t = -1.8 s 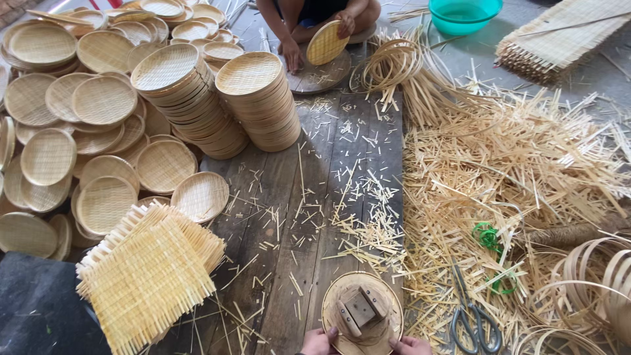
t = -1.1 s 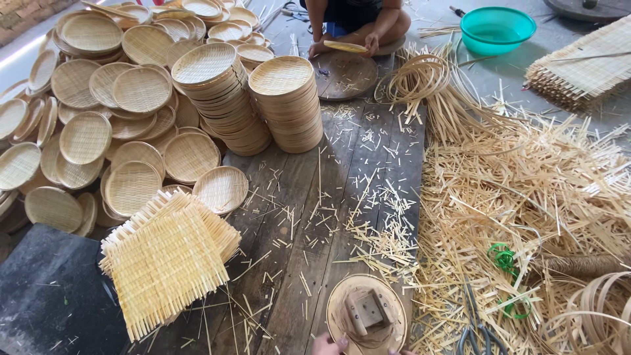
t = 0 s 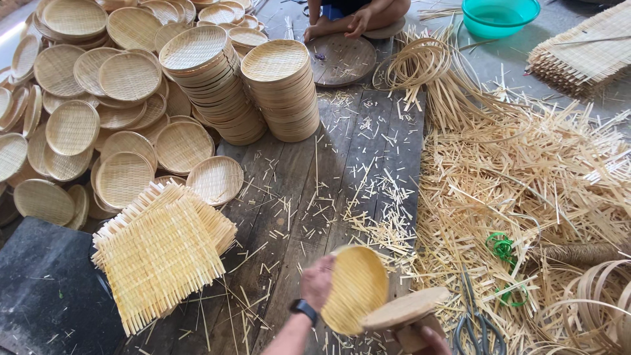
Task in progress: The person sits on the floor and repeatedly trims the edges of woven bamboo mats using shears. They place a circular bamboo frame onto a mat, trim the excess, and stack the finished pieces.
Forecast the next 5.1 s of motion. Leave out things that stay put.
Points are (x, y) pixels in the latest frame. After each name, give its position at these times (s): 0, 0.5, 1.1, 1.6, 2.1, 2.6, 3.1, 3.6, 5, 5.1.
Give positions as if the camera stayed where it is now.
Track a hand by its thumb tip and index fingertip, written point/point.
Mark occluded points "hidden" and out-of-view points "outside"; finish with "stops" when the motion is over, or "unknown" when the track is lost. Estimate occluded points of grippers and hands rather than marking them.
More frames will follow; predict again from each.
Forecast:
round wooden mold with block handle: (406, 312) (400, 309) (369, 299) (369, 299) (369, 299) (369, 299) (369, 299) (369, 299) hidden hidden
round woven bamboo tray: (353, 290) (330, 256) (381, 292) (371, 249) (336, 184) (370, 109) (399, 93) stops
woven bamboo mat: (162, 264) (162, 264) (162, 264) (162, 264) (162, 264) (162, 264) (162, 264) (154, 245) (369, 285) (368, 286)
left hand: (330, 256)/(337, 257) (282, 231)/(293, 237) (396, 325)/(379, 294) (348, 306)/(360, 295) (310, 241)/(318, 237) (354, 162)/(335, 148) (226, 308)/(207, 240) (166, 255)/(166, 258) (336, 277)/(306, 260) (334, 288)/(322, 281)
right hand: (425, 329)/(410, 301) (445, 319)/(429, 307) (421, 326)/(409, 328) (405, 340)/(398, 347) (405, 349)/(399, 354) (401, 347)/(396, 347) (402, 345)/(396, 349) (399, 351)/(398, 352) (412, 291)/(433, 284) (405, 290)/(412, 287)

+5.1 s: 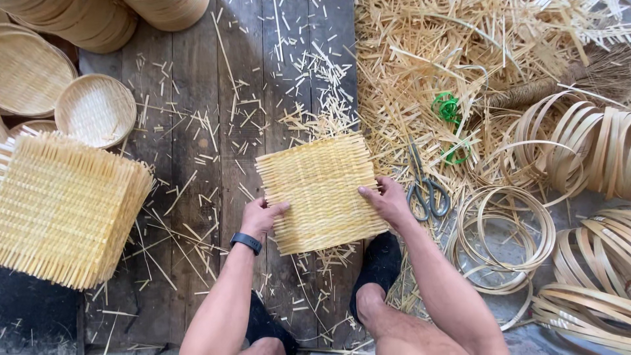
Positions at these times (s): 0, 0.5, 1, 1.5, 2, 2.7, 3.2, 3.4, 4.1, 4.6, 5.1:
woven bamboo mat: (321, 194) (322, 200) (330, 210) (330, 210) (330, 210) (330, 210) (330, 210) (330, 210) (330, 210) (330, 210) (344, 205)
thin bamboo hoop: (506, 229) (506, 229) (530, 255) (472, 252) (344, 267) (306, 223) (323, 208) (323, 209) (333, 205) (338, 209) (343, 217)
left hand: (289, 202)/(277, 197) (284, 203)/(278, 194) (253, 207)/(227, 192) (318, 196)/(329, 171) (253, 179)/(259, 212) (233, 175)/(249, 195) (286, 204)/(281, 196) (286, 205)/(282, 197) (297, 196)/(293, 191) (301, 198)/(297, 193) (347, 166)/(347, 155)
right hand: (361, 189)/(369, 182) (359, 206)/(365, 202) (495, 255)/(495, 253) (560, 278)/(541, 277) (427, 172)/(425, 214) (388, 159)/(372, 182) (367, 199)/(372, 190) (368, 199)/(373, 192) (376, 197)/(382, 191) (379, 202)/(386, 196) (319, 256)/(319, 211)

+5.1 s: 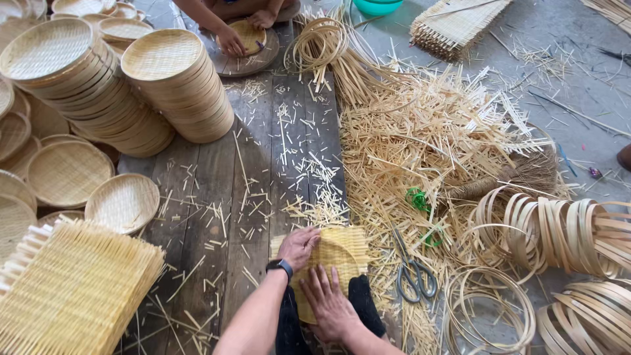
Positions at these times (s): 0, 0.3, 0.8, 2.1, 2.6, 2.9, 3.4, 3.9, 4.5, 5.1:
woven bamboo mat: (323, 268) (325, 264) (324, 258) (328, 259) (331, 260) (328, 273) (322, 291) (319, 296) (324, 282) (306, 280)
thin bamboo hoop: (323, 276) (324, 271) (322, 264) hidden (330, 261) (327, 274) (322, 293) (319, 298) (324, 283) hidden
left hand: (322, 235)/(321, 227) (321, 234)/(320, 230) (319, 231)/(320, 225) (322, 228)/(319, 227) (322, 229)/(322, 224) (320, 232)/(316, 225) (290, 260)/(285, 265) (285, 270)/(277, 279) (318, 259)/(306, 243) (299, 322)/(289, 299)
right hand: (304, 324)/(301, 276) (304, 315)/(302, 278) (309, 296)/(301, 277) (336, 235)/(335, 238) (342, 228)/(345, 254) (338, 228)/(344, 230) (299, 246)/(306, 248) (285, 256)/(302, 252) (372, 245)/(378, 232) (404, 292)/(422, 277)

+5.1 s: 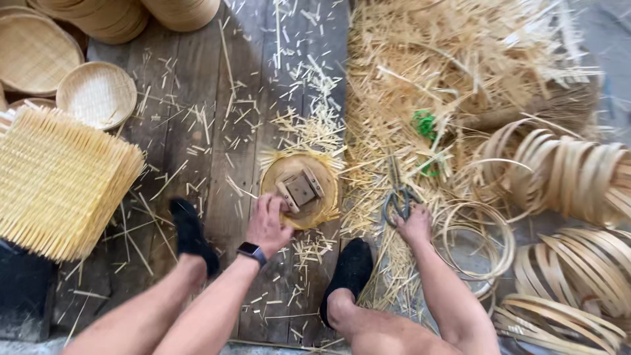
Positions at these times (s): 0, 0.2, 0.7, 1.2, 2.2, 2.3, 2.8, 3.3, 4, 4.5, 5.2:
round wooden mold with block handle: (300, 189) (303, 186) (308, 196) (309, 202) (316, 215) (318, 216) (313, 210) (314, 213) (307, 211) stops
woven bamboo mat: (300, 187) (301, 186) (307, 195) (308, 202) (312, 213) (316, 215) (311, 209) (314, 212) (305, 210) stops
large metal shears: (398, 195) (398, 202) (401, 212) (371, 216) (369, 208) (359, 204) (364, 205) (359, 205) (363, 204) (363, 203) (358, 201)
left hand: (287, 222)/(280, 201) (331, 193)/(287, 168) (321, 213)/(318, 191) (318, 224)/(319, 194) (310, 236)/(327, 190) (315, 239)/(331, 191) (313, 232)/(321, 187) (306, 237)/(329, 196) (323, 237)/(303, 182) (314, 236)/(309, 185) (320, 231)/(316, 186)
right hand: (393, 216)/(415, 206) (395, 222)/(413, 212) (388, 217)/(388, 225) (356, 226)/(366, 233) (374, 216)/(387, 208) (367, 214)/(380, 204) (376, 209)/(382, 204) (373, 212)/(380, 200) (375, 208)/(381, 205) (366, 208)/(378, 201) (377, 205)/(378, 201)

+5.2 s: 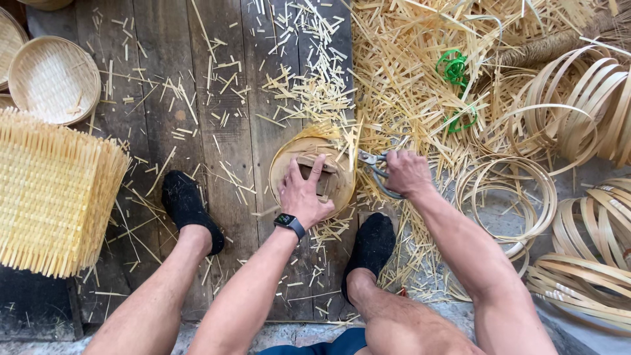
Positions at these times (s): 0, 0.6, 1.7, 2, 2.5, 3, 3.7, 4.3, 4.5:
round wooden mold with block handle: (314, 177) (322, 185) (321, 192) (325, 197) (323, 193) (324, 187) (313, 167) (346, 188) (363, 189)
woven bamboo mat: (314, 177) (321, 186) (322, 189) (330, 192) (327, 191) (324, 188) (312, 169) (309, 170) (272, 173)
thin bamboo hoop: hidden hidden hidden hidden hidden hidden hidden (311, 168) (275, 172)
large metal shears: (374, 164) (370, 160) (434, 146) stops
left hand: (331, 202)/(323, 153) (315, 210)/(342, 175) (325, 154)/(315, 142) (341, 157)/(336, 152) (291, 163)/(286, 161) (285, 177)/(284, 173) (294, 198)/(295, 196) (280, 159)/(294, 154) (223, 163)/(242, 165)
right hand: (396, 165)/(398, 160) (383, 172)/(397, 158) (427, 179)/(454, 159) (360, 184)/(363, 184) (360, 198)/(361, 198) (363, 192)/(361, 190) (350, 189)/(348, 187) (365, 192)/(348, 176) (393, 199)/(369, 181)

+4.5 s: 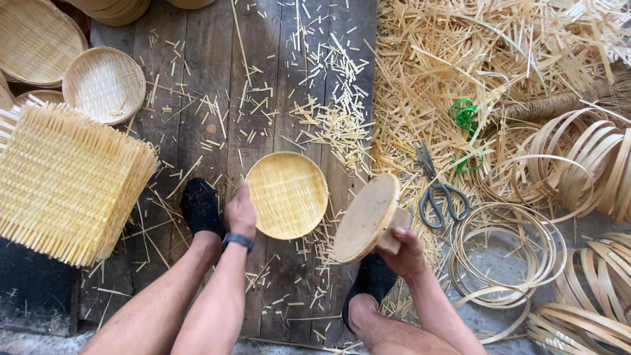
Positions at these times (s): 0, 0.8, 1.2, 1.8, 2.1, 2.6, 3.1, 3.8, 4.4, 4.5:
round wooden mold with block handle: (370, 219) (346, 205) (316, 188) (316, 188) hidden hidden hidden hidden hidden hidden
woven bamboo mat: (286, 195) outside hidden hidden hidden hidden hidden hidden hidden hidden
woven bamboo mat with long fringe: (67, 182) (67, 182) (67, 182) outside (314, 182) (315, 195) (322, 188) stops
thin bamboo hoop: (513, 251) (513, 251) (513, 251) (513, 251) (513, 251) (513, 251) (519, 257) (460, 231) (368, 239) (374, 194)
left hand: (240, 182)/(255, 186) (320, 188)/(324, 187) (147, 176)/(106, 151) (11, 156)/(2, 146) (310, 236)/(323, 220) (274, 202)/(270, 196) (261, 196)/(241, 182) (341, 183)/(364, 183) (303, 171)/(311, 194) (297, 184)/(322, 190)
right hand: (398, 231)/(376, 213) (389, 203)/(362, 195) (358, 208)/(350, 211) (374, 207)/(362, 208) (373, 189)/(357, 189) (349, 204)/(355, 196) (454, 261)/(467, 257) (498, 224)/(478, 226) (429, 174)/(418, 197) (446, 176)/(429, 197)

